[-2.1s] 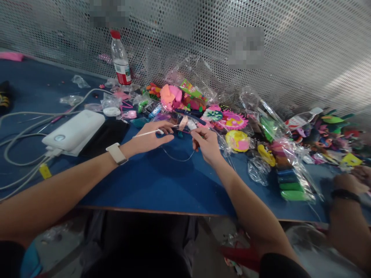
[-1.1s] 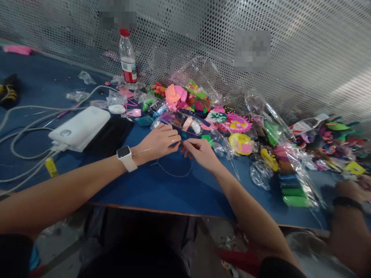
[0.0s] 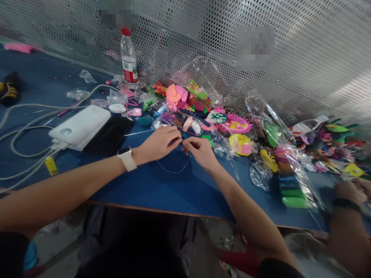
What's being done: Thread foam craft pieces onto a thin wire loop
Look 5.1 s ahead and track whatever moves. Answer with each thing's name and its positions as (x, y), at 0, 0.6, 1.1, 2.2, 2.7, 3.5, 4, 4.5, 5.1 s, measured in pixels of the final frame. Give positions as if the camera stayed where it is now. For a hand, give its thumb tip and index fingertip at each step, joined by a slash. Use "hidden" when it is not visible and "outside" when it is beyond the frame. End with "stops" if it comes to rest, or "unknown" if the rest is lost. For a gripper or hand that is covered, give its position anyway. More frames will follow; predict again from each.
left hand: (181, 140)/(179, 144) (183, 138)/(178, 145) (181, 139)/(181, 141) (184, 157)/(187, 135) (184, 138)/(184, 140) (182, 133)/(181, 137) (181, 130)/(180, 136) (187, 142)/(177, 142) (184, 134)/(172, 141)
right hand: (182, 141)/(181, 147) (184, 142)/(181, 147) (186, 141)/(182, 145) (190, 137)/(186, 139) (189, 137)/(186, 139) (185, 141)/(184, 143) (185, 142)/(182, 144) (182, 143)/(181, 146) (180, 141)/(179, 144)

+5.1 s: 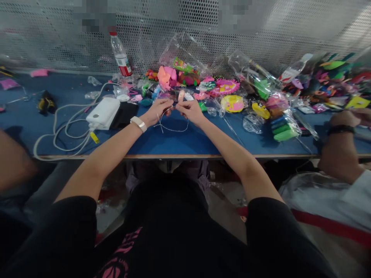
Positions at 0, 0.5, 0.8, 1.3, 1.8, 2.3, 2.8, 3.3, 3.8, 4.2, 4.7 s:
thin wire loop: (176, 130) (175, 129) (178, 121) (177, 127) (175, 127) (178, 123) (173, 129) (177, 130) (177, 131) stops
left hand: (175, 98)/(169, 110) (174, 101)/(169, 109) (163, 86)/(171, 104) (167, 92)/(175, 111) (173, 101)/(175, 95) (176, 106)/(181, 101) (172, 103)/(175, 102) (174, 103)/(174, 104) (178, 112)/(172, 106) (176, 102)/(172, 108) (175, 105)/(172, 110)
right hand: (174, 105)/(175, 111) (171, 106)/(175, 109) (173, 101)/(177, 106) (173, 106)/(176, 109) (173, 102)/(176, 106) (177, 96)/(179, 103) (172, 102)/(175, 107) (177, 103)/(176, 105) (172, 105)/(176, 106) (174, 104)/(178, 105) (172, 110)/(175, 108)

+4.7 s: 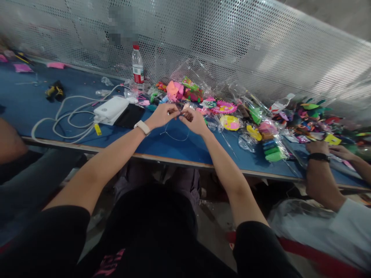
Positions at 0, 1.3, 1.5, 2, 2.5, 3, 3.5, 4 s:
thin wire loop: (178, 140) (178, 139) (180, 135) (182, 127) (178, 133) stops
left hand: (182, 113)/(178, 117) (170, 93)/(183, 113) (176, 98)/(182, 106) (173, 94)/(177, 94) (179, 110)/(184, 111) (177, 109)/(183, 111) (181, 112)/(179, 113) (179, 120)/(179, 115)
right hand: (177, 117)/(180, 116) (179, 118)/(181, 121) (181, 115)/(181, 117) (191, 109)/(190, 111) (181, 109)/(179, 111) (181, 110)/(179, 112) stops

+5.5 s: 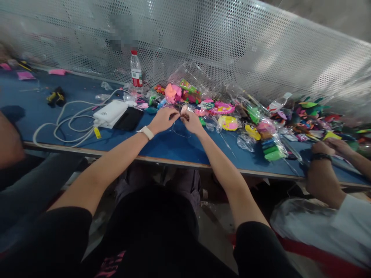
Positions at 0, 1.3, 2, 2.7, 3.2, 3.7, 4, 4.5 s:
thin wire loop: (181, 135) (176, 136) stops
left hand: (178, 115)/(179, 118) (177, 105)/(176, 117) (176, 103)/(172, 110) (178, 108)/(172, 119) (174, 114)/(175, 113) (176, 116)/(176, 117) (173, 120)/(175, 118) (179, 117)/(176, 114)

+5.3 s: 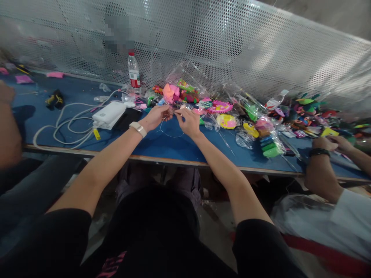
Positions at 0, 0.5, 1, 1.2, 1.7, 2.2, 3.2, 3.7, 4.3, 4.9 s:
left hand: (169, 104)/(173, 114) (172, 106)/(173, 119) (172, 113)/(175, 112) (171, 115)/(175, 115) (174, 113)/(173, 114) (176, 114)/(175, 114) (176, 118)/(174, 114) (179, 116)/(175, 115) (171, 105)/(174, 115) (172, 106)/(173, 116)

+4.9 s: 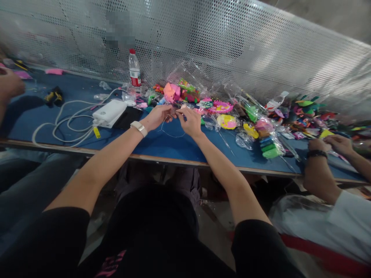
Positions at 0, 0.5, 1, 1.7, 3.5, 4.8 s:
thin wire loop: (174, 137) (174, 138) (175, 137) (172, 138) (177, 123) (177, 123)
left hand: (173, 105)/(174, 115) (176, 108)/(175, 123) (173, 116)/(172, 118) (172, 115)/(174, 116) unknown
right hand: (177, 112)/(175, 114) (178, 111)/(176, 113) (181, 115)/(179, 117) (177, 117)/(177, 117) (148, 136)/(129, 130) (150, 131)/(131, 121)

